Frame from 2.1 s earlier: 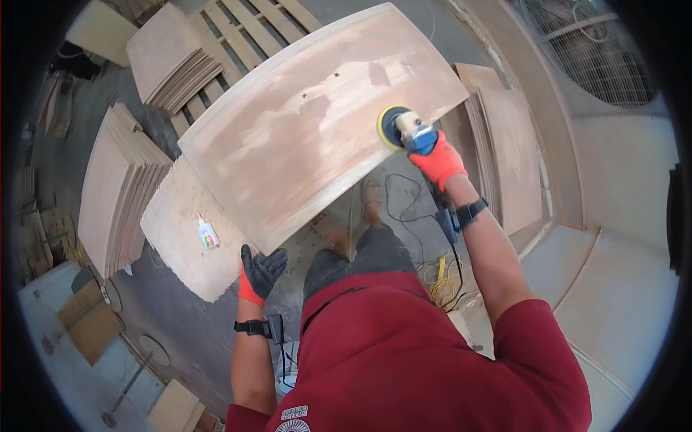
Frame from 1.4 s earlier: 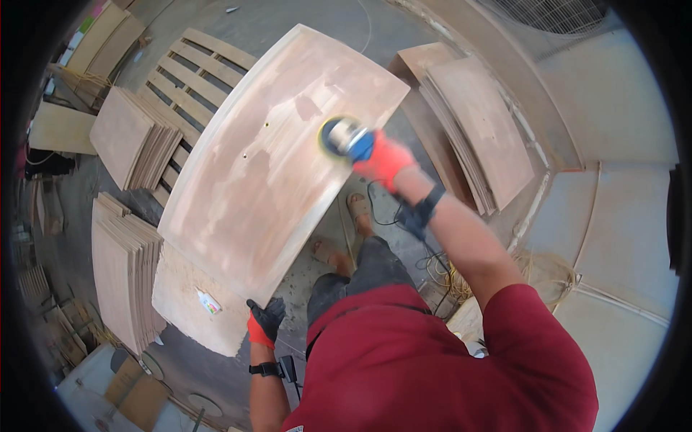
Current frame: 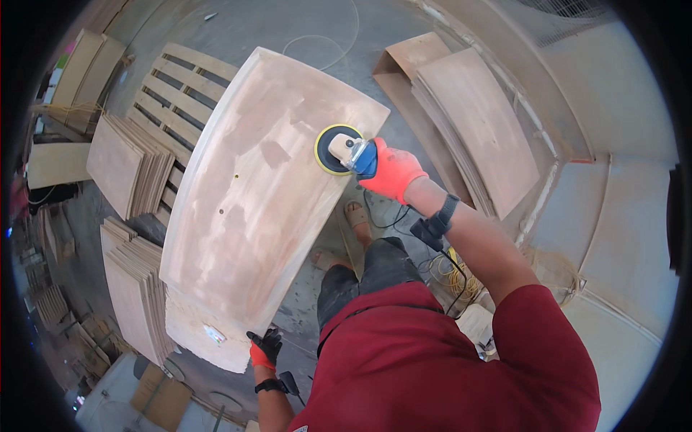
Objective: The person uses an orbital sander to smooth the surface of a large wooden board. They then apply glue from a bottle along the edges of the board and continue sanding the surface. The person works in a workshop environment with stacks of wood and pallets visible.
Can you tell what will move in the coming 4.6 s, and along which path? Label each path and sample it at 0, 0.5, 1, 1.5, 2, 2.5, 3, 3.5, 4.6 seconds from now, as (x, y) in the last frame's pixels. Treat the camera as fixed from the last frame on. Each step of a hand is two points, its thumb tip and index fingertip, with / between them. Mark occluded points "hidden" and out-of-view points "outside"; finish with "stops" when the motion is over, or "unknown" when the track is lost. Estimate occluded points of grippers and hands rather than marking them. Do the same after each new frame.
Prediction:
blue orbital sander with yellow-rimmed disc: (346, 151) (311, 218) (303, 222) (300, 229) (300, 233) (378, 114) (393, 104) (378, 114) (329, 72)
right hand: (363, 179)/(376, 149) (330, 248)/(340, 209) (326, 248)/(332, 214) (324, 256)/(326, 220) (325, 254)/(327, 218) (385, 137)/(408, 113) (400, 128)/(420, 112) (387, 141)/(407, 121) (344, 93)/(358, 68)

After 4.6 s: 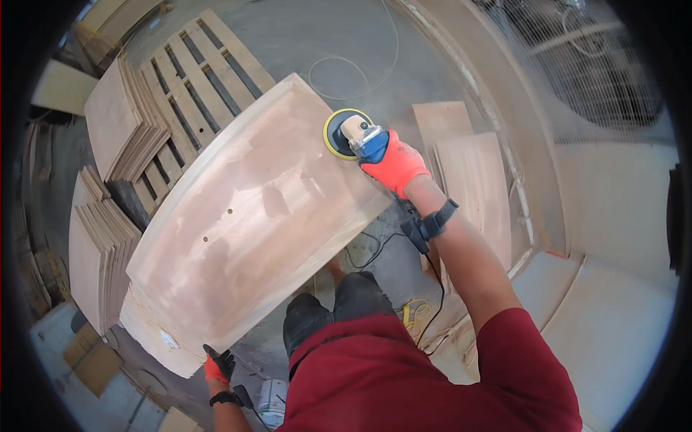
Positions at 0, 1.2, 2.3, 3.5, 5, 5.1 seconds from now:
blue orbital sander with yellow-rimmed disc: (357, 135) (386, 199) (238, 123) (276, 104) (227, 166) (277, 131)
right hand: (364, 165)/(385, 140) (394, 231)/(412, 199) (250, 147)/(270, 117) (281, 128)/(308, 102) (240, 196)/(260, 163) (284, 157)/(311, 131)

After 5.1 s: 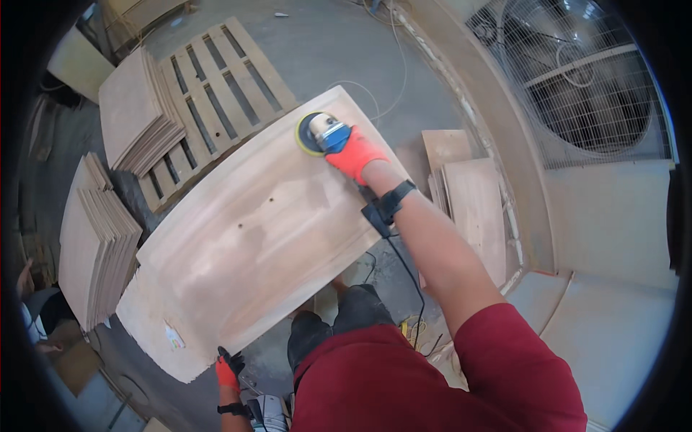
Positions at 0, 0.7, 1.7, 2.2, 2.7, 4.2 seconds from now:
blue orbital sander with yellow-rimmed disc: (323, 133) (234, 192) (299, 169) (323, 156) (188, 283) (235, 254)
left hand: (218, 346)/(230, 347) (231, 346)/(237, 343) (218, 342)/(232, 345) (217, 344)/(229, 346) (231, 336)/(237, 336) (226, 334)/(234, 333)
right hand: (329, 157)/(352, 138) (246, 217)/(263, 187) (309, 196)/(330, 169) (328, 183)/(351, 159) (208, 302)/(210, 270) (253, 280)/(262, 248)

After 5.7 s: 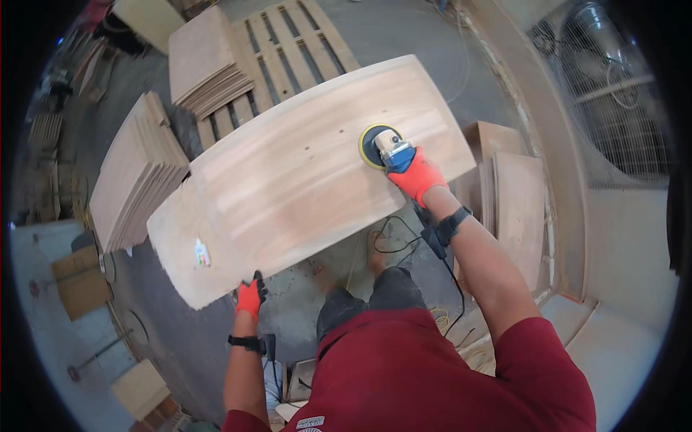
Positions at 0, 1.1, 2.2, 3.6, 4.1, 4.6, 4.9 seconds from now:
blue orbital sander with yellow-rimmed disc: (388, 149) (331, 188) (316, 205) (432, 170) (367, 181) (267, 262) (234, 213)
left hand: (257, 274)/(256, 278) (264, 266)/(264, 274) (260, 276)/(264, 273) (256, 276)/(257, 281) (263, 270)/(261, 275) (242, 284)/(267, 273) (243, 278)/(273, 270)
right hand: (393, 175)/(413, 158) (342, 213)/(355, 190) (328, 231)/(344, 204) (438, 191)/(458, 175) (377, 208)/(392, 179) (291, 272)/(280, 240) (253, 225)/(247, 192)

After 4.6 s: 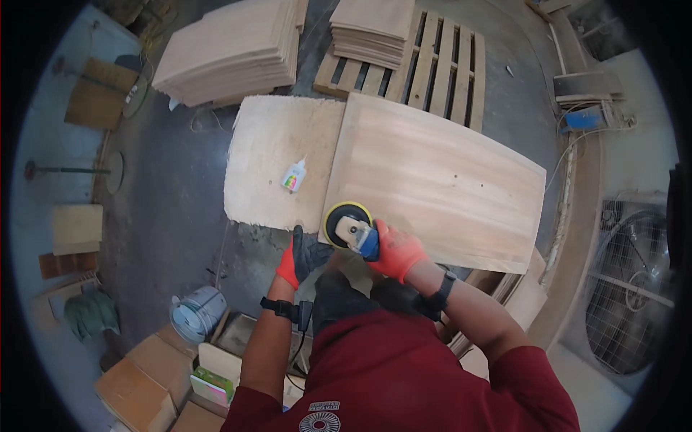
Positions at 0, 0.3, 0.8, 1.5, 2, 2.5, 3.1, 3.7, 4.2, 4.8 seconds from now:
blue orbital sander with yellow-rimmed disc: (353, 231) (362, 168) (371, 108) (365, 133) (346, 156) (394, 108) (389, 108) (508, 155) (544, 185) (413, 128)
left hand: (299, 228)/(324, 234) (308, 225)/(333, 236) (300, 228)/(332, 239) (324, 246)/(329, 246) (322, 252)/(326, 254) (315, 252)/(318, 255) (314, 242)/(315, 247) (301, 237)/(304, 247) (296, 236)/(298, 244) (309, 240)/(313, 242)
right hand: (370, 256)/(380, 222) (375, 195)/(389, 164) (378, 133)/(397, 115) (375, 158)/(391, 133) (361, 176)/(376, 150) (397, 133)/(418, 121) (391, 133)/(413, 122) (504, 173)/(517, 175) (536, 193)/(545, 201) (408, 153)/(430, 143)

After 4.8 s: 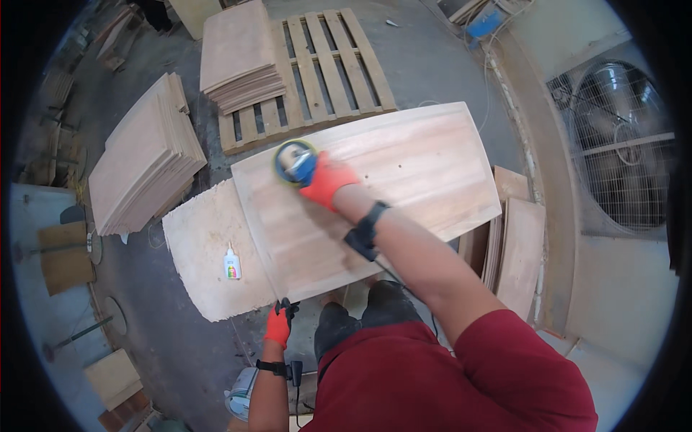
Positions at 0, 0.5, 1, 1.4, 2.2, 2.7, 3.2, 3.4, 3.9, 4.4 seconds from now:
blue orbital sander with yellow-rimmed disc: (296, 163) (354, 157) (467, 149) (335, 198) (449, 181) (431, 201) (290, 287) (309, 278) (476, 220) (486, 166)
left hand: (283, 301)/(289, 300) (271, 301)/(278, 302) (264, 303)/(273, 307) (278, 299)/(282, 295) (267, 286)/(271, 289) (271, 287)/(278, 289) (264, 310)/(276, 307) (270, 298)/(283, 298) (266, 285)/(275, 292) (261, 293)/(263, 299)
right hand: (305, 189)/(322, 164) (365, 182)/(379, 161) (465, 168)/(479, 158) (346, 227)/(361, 202) (449, 205)/(465, 191) (433, 226)/(450, 209) (312, 309)/(318, 280) (327, 302)/(335, 273) (470, 243)/(488, 234) (484, 184)/(499, 181)

